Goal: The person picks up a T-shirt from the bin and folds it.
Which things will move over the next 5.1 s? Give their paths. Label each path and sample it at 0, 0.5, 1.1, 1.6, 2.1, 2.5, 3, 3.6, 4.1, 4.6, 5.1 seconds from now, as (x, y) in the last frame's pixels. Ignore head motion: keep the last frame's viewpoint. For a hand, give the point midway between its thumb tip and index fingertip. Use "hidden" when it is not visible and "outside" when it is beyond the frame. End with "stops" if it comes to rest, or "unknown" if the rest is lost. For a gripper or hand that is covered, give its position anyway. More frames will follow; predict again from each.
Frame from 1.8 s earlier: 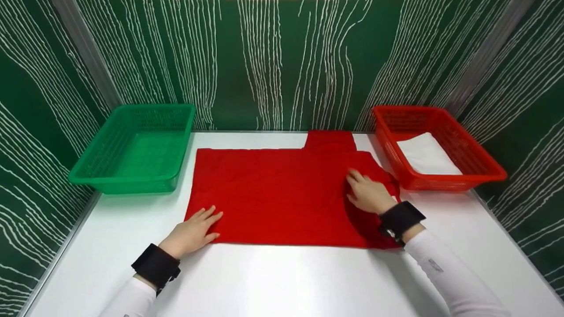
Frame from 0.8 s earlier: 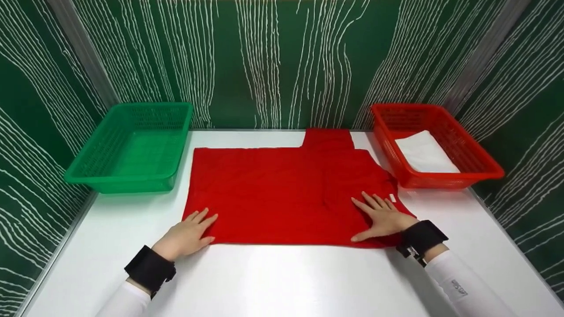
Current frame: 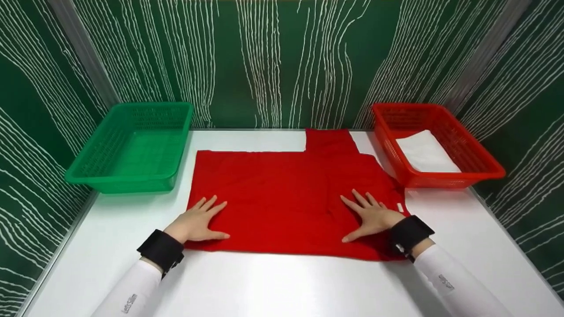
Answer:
red T-shirt: (293, 202) (295, 226) (295, 228) (295, 227) (296, 227) (295, 219) (294, 219) (295, 232) stops
left hand: (238, 219) (235, 244) (243, 192) (241, 172) (240, 173) (237, 164) (232, 168) (221, 207) (221, 207) (221, 208) (217, 206)
right hand: (354, 217) (362, 241) (353, 177) (352, 162) (352, 169) (354, 157) (362, 157) (355, 195) (359, 188) unknown

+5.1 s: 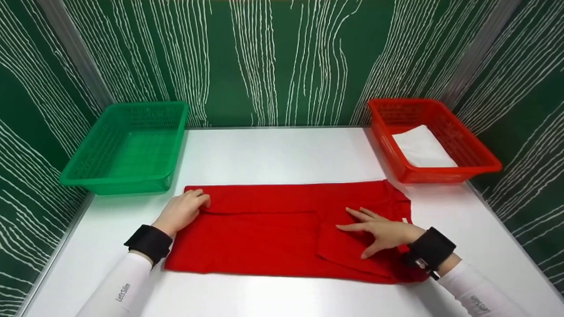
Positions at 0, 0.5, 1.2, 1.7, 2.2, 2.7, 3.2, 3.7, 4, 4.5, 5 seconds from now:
red T-shirt: (293, 230) (293, 230) (288, 219) (283, 198) (284, 198) (282, 200) (292, 204) stops
left hand: (213, 205) (220, 215) (231, 215) (231, 208) (233, 216) (248, 229) (278, 244) (304, 249) (319, 247) stops
right hand: (358, 240) (344, 234) (334, 229) (327, 194) (324, 190) (322, 183) (316, 174) (294, 173) (290, 173) unknown

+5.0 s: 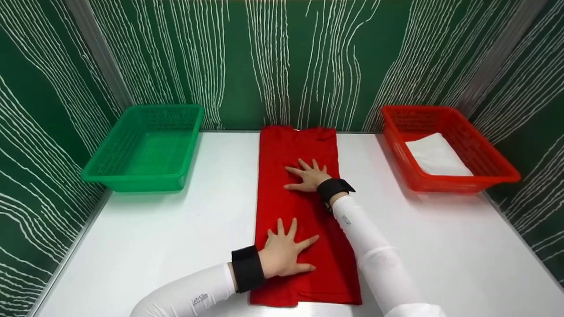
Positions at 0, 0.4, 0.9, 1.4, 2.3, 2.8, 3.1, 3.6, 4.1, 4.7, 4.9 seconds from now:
red T-shirt: (301, 207) (301, 208) (301, 208) (301, 208) (301, 208) (301, 208) (301, 208) (301, 209) (299, 216) (299, 192) (298, 187)
left hand: (327, 251) (309, 253) (298, 256) (288, 271) (278, 273) (280, 274) (279, 274) (276, 275) (270, 284) (276, 184) (275, 172)
right hand: (299, 176) (313, 197) (332, 247) (340, 274) (353, 275) (355, 275) (354, 279) (355, 282) (356, 290) (348, 190) (343, 180)

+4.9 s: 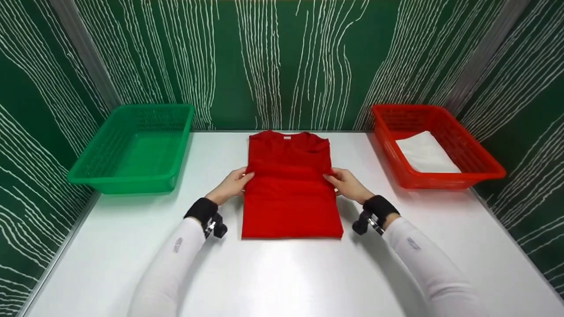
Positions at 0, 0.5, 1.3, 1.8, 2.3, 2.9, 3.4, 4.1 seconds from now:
left hand: (267, 172) (263, 179) (275, 211) (277, 215) (281, 226) (276, 223) (272, 222) (273, 219)
right hand: (335, 178) (337, 178) (326, 217) (326, 217) (324, 225) (331, 225) stops

